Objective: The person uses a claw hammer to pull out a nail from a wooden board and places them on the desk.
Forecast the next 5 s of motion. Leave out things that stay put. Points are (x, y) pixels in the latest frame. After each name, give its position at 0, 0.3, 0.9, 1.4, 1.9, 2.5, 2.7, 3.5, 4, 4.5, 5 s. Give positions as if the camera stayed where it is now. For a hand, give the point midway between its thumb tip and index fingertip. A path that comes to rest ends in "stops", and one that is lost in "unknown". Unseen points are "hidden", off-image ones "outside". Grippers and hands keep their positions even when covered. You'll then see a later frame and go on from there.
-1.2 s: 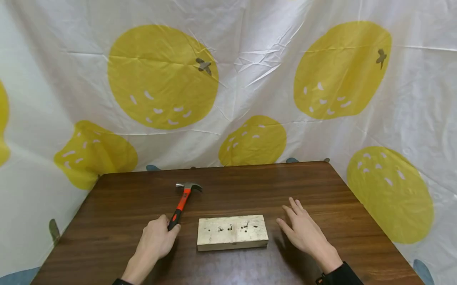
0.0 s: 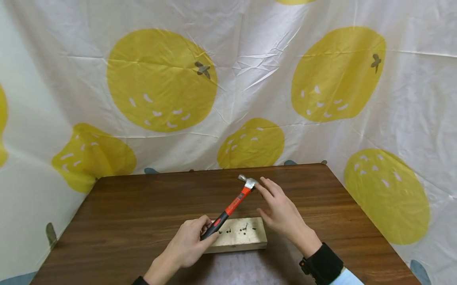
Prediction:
red and black claw hammer: (228, 211) (236, 218) (241, 223) (241, 224) (239, 226) (242, 217) (245, 212) (252, 200) (246, 201) (244, 203) (236, 206)
left hand: (214, 226) (219, 232) (223, 237) (223, 237) (219, 228) (211, 227) (216, 234) (224, 223) (230, 214) (235, 215) (235, 219)
right hand: (253, 192) (252, 194) (256, 197) (256, 201) (259, 202) (259, 205) (260, 205) (248, 213) (236, 219) (231, 223) (228, 226)

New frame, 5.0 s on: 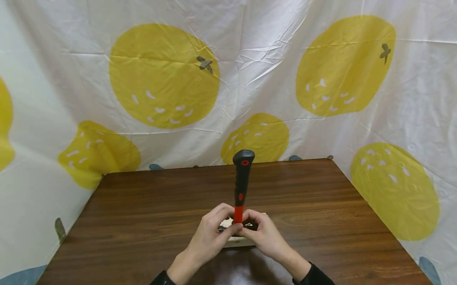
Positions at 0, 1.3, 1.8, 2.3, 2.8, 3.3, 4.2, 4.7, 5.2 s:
red and black claw hammer: (239, 203) (218, 197) (212, 194) (211, 199) (212, 200) (217, 199) (220, 200) stops
left hand: (238, 215) (220, 211) (211, 207) (207, 209) (207, 209) (211, 208) (213, 208) stops
right hand: (231, 222) (237, 216) (241, 216) (247, 216) (247, 218) (247, 217) (254, 220) (252, 222) (252, 224)

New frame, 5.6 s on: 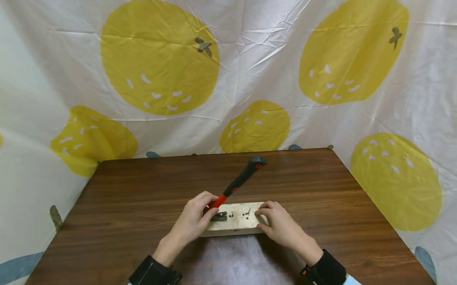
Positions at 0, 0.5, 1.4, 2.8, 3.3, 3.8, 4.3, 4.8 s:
red and black claw hammer: (225, 195) (224, 192) (213, 190) (203, 191) (200, 192) (199, 192) (196, 191) (195, 188)
left hand: (217, 201) (217, 201) (212, 201) (207, 201) (206, 201) (206, 201) (204, 200) (205, 197)

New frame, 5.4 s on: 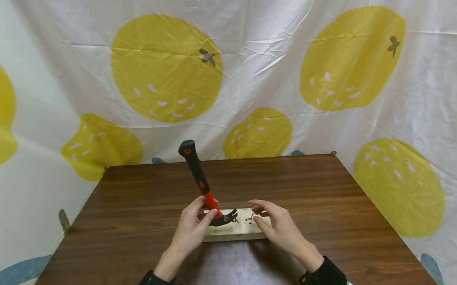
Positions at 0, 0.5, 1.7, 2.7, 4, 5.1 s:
red and black claw hammer: (206, 191) (215, 193) (221, 195) (215, 195) stops
thin metal nail: (236, 219) (243, 224) (247, 227) (266, 214) (301, 213) (312, 214)
left hand: (216, 202) (223, 205) (227, 209) (221, 207) (217, 205) (216, 207)
right hand: (246, 205) (239, 214) (241, 220) (259, 208) (296, 210) (304, 213)

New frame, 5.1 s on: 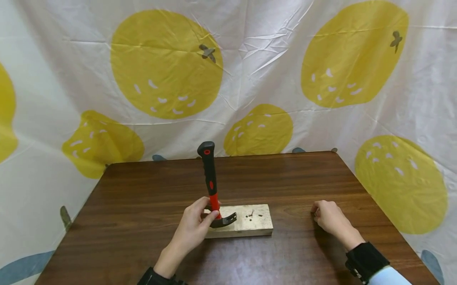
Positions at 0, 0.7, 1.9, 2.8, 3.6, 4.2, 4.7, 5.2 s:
red and black claw hammer: (213, 192) (215, 193) (221, 193) (223, 192) (229, 193) stops
thin metal nail: (313, 211) hidden (317, 220) stops
left hand: (217, 204) (218, 205) (218, 204) (220, 201) (223, 201) stops
right hand: (304, 210) (300, 209) (257, 217) (254, 221) stops

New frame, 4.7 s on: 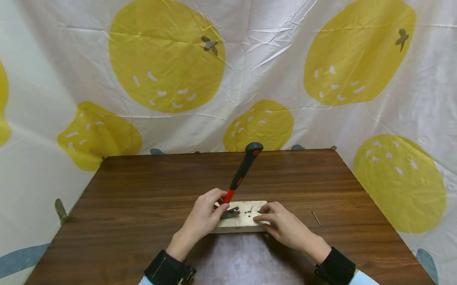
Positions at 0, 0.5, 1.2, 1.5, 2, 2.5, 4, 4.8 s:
red and black claw hammer: (232, 188) (230, 188) (223, 188) (222, 189) (219, 189) (216, 188) (199, 184) (210, 184)
thin metal nail: (235, 211) (235, 211) (235, 210) (235, 210) (235, 210) (235, 210) (234, 207) (248, 213)
left hand: (227, 197) (225, 197) (223, 197) (222, 197) (221, 198) (220, 198) (211, 193) (222, 194)
right hand: (253, 217) (253, 217) (253, 217) (253, 217) (253, 217) (253, 217) (253, 210) (243, 202)

